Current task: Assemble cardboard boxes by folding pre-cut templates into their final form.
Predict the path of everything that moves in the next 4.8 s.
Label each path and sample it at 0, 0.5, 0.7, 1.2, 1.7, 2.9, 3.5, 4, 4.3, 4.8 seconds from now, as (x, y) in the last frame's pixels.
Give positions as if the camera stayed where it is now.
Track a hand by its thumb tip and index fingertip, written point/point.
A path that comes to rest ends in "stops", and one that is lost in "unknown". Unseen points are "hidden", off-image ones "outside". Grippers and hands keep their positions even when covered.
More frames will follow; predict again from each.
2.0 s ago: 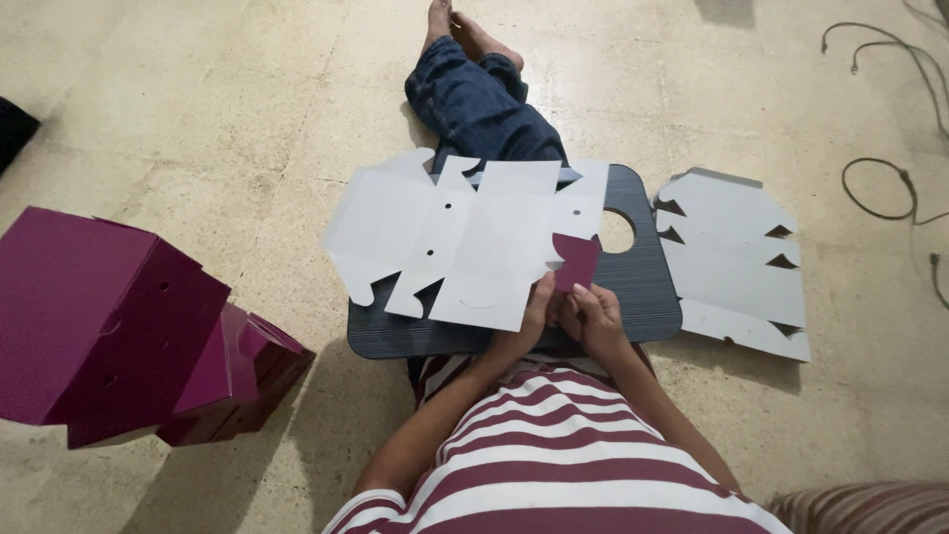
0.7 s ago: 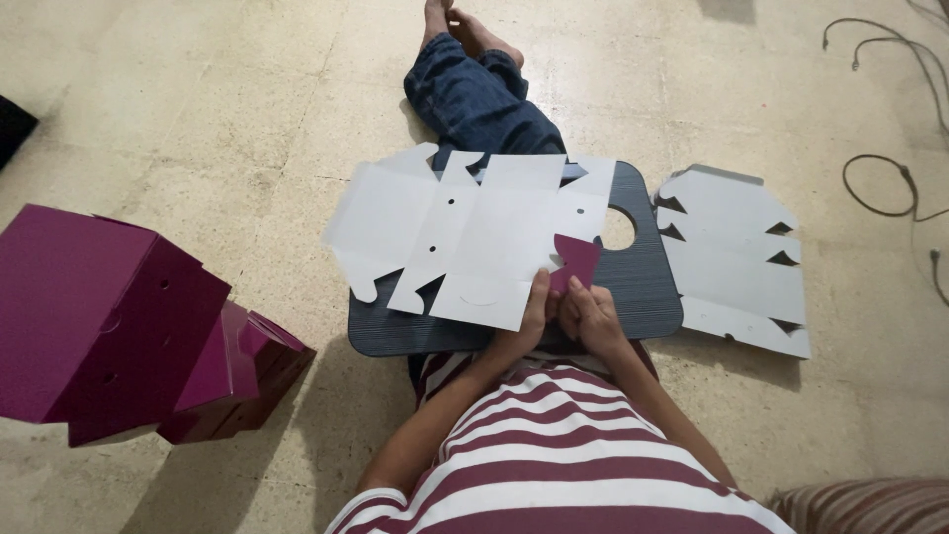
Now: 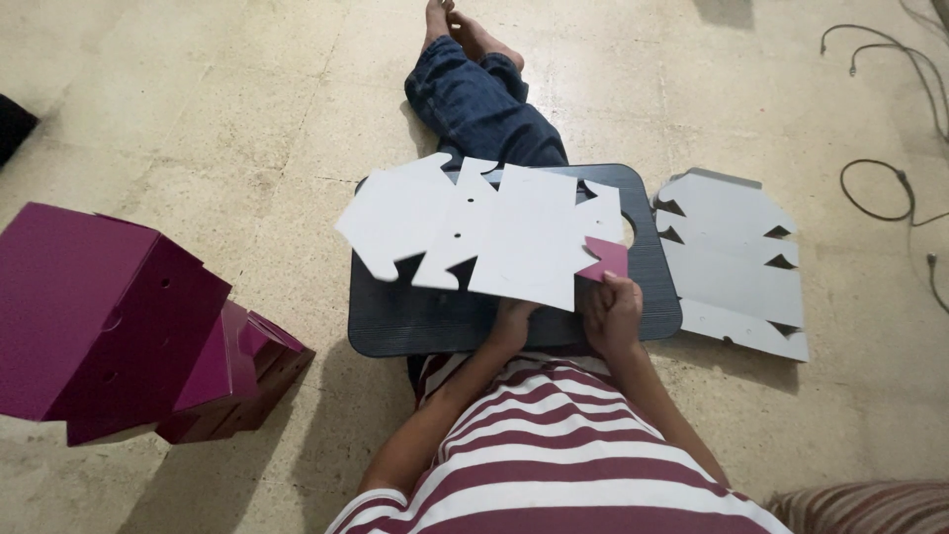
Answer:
white and maroon cardboard box template: (491, 230) (488, 214) (490, 214) (487, 229) (503, 224) (504, 228) (503, 235) (511, 227) (515, 222) (535, 170)
left hand: (556, 288)/(555, 290) (540, 276)/(548, 271) (530, 277)/(534, 263) (532, 262)/(548, 269) (551, 269)/(551, 256) (563, 279)/(563, 305) (562, 281)/(560, 308) (549, 271)/(557, 313) (553, 264)/(557, 303) (560, 197)/(564, 229)
right hand: (608, 271)/(614, 308) (589, 275)/(598, 310) (586, 276)/(594, 309) (605, 274)/(607, 308) (565, 280)/(559, 317) (581, 278)/(573, 314) (577, 272)/(569, 311) (581, 272)/(577, 304) (581, 266)/(566, 306) (593, 204)/(589, 236)

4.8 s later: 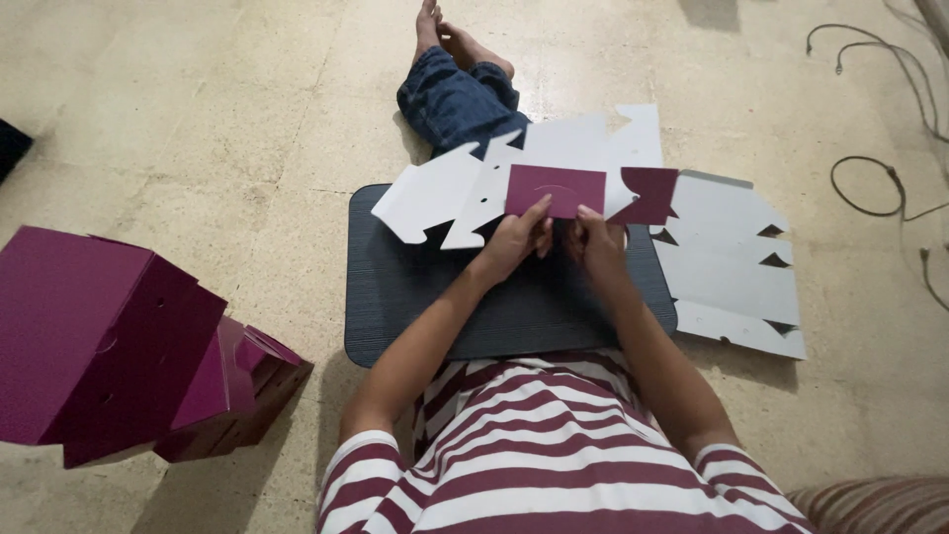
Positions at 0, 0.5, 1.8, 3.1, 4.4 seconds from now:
white and maroon cardboard box template: (525, 174) (527, 177) (533, 181) (562, 181) (566, 183)
left hand: (550, 200)/(555, 231) (551, 213)/(544, 247) (522, 183)/(546, 221) (550, 220)/(549, 244) (552, 209)/(551, 239)
right hand: (583, 206)/(581, 237) (563, 214)/(554, 250) (577, 204)/(559, 240) (586, 205)/(569, 239) (559, 215)/(556, 244)

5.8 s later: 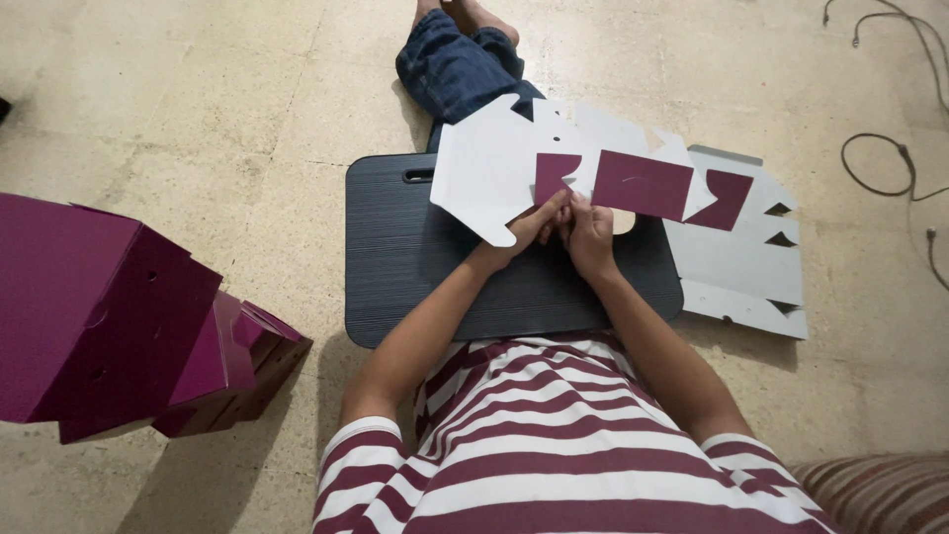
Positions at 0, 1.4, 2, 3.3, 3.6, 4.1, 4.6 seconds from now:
white and maroon cardboard box template: (590, 160) (604, 159) (596, 154) (630, 170) (627, 161) (630, 173) (634, 169)
left hand: (564, 184)/(558, 223) (542, 171)/(543, 217) (530, 166)/(539, 213) (554, 186)/(560, 205) (551, 185)/(557, 206) (557, 188)/(557, 212) (542, 177)/(548, 211)
right hand: (576, 191)/(561, 223) (589, 191)/(580, 222) (575, 189)/(563, 226) (578, 194)/(574, 208) (577, 192)/(571, 209) (575, 194)/(562, 222) (581, 191)/(568, 214)

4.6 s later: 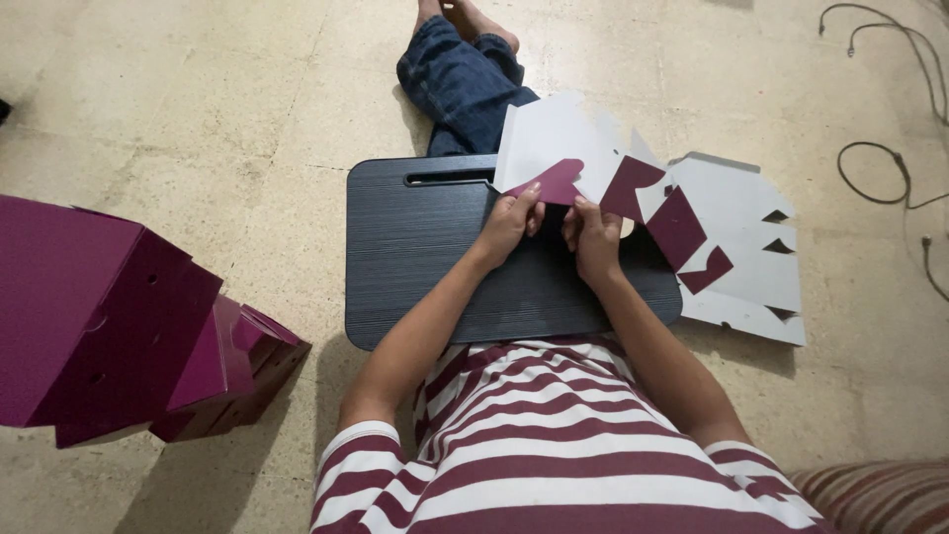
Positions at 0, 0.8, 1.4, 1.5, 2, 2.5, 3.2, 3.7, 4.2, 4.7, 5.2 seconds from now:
white and maroon cardboard box template: (632, 175) (641, 176) (639, 167) (639, 168) (639, 165) (638, 167) (637, 166) (635, 170) (526, 235) (580, 212) (595, 205)
left hand: (540, 182)/(546, 216) (530, 172)/(539, 213) (528, 174)/(543, 215) (528, 175)/(544, 215) (524, 177)/(544, 217) (515, 173)/(540, 213) (509, 177)/(541, 215) (493, 181)/(540, 215) (461, 170)/(515, 174) (424, 163)/(479, 141) (446, 154)/(485, 141)
right hand: (579, 196)/(567, 219) (580, 191)/(562, 217) (598, 183)/(559, 207) (597, 183)/(560, 204) (595, 182)/(559, 206) (592, 184)/(557, 211) (592, 185)/(558, 208) (605, 187)/(569, 210) (607, 287)/(600, 299) (716, 185)/(657, 178) (732, 178)/(676, 168)

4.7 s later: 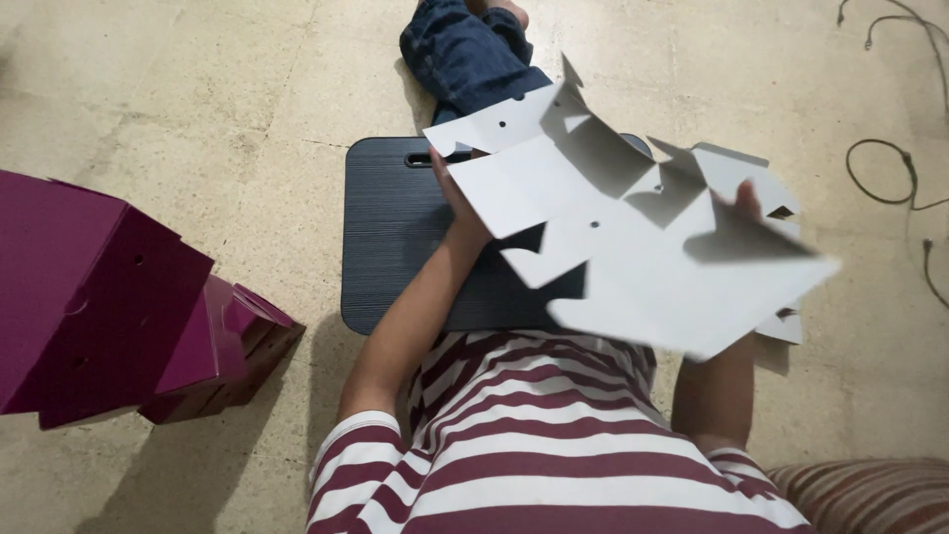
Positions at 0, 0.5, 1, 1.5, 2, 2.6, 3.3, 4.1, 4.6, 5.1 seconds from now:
white and maroon cardboard box template: (601, 205) (613, 197) (605, 202) (603, 210) (610, 211) (615, 203) (631, 184) (639, 188) stops
left hand: (437, 146)/(496, 124) (460, 136)/(501, 124) (497, 148)/(508, 147) (494, 148)/(503, 150) (499, 160)/(501, 153) (500, 159)/(504, 153) (522, 159)/(523, 148) (550, 169)/(545, 193) (540, 158)/(534, 189) (533, 159)/(532, 191)
right hand: (747, 183)/(685, 173) (759, 176)/(700, 162) (798, 188)/(757, 182) (677, 199)/(669, 179) (450, 306)/(454, 300) (512, 201)/(532, 220) (560, 175)/(528, 204) (562, 169)/(538, 203) (548, 171)/(525, 211) (563, 171)/(536, 205)

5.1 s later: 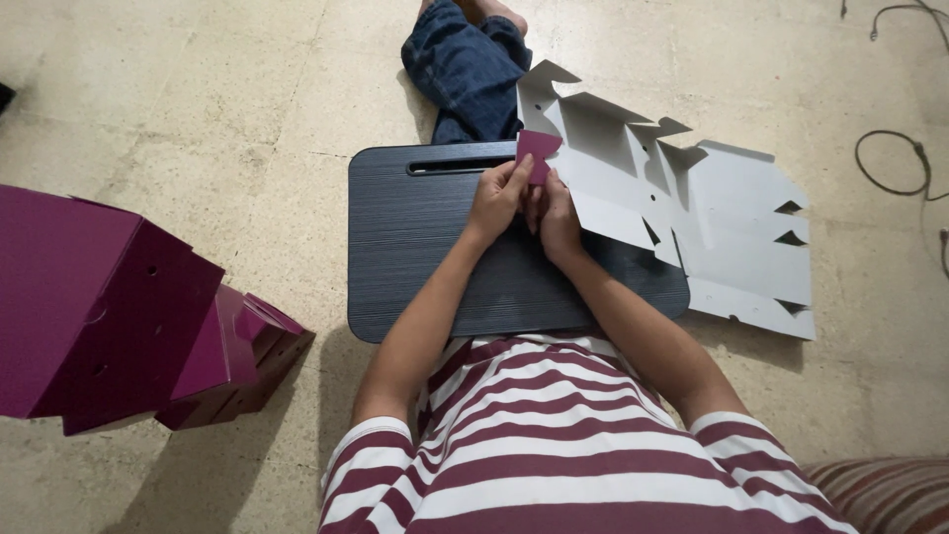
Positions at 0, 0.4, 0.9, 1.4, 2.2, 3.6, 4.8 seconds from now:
white and maroon cardboard box template: (633, 182) (633, 181) (632, 182) (633, 186) (594, 166) (600, 154) (591, 157)
left hand: (528, 159)/(529, 191) (526, 156)/(529, 195) (528, 157)/(526, 193) (527, 155)/(530, 191) (495, 147)/(503, 165) (537, 169)/(539, 179) (526, 160)/(535, 202)
right hand: (558, 169)/(533, 205) (562, 168)/(536, 210) (565, 169)/(534, 211) (550, 172)/(534, 202) (529, 175)/(513, 191) (544, 160)/(538, 196) (542, 167)/(534, 197)

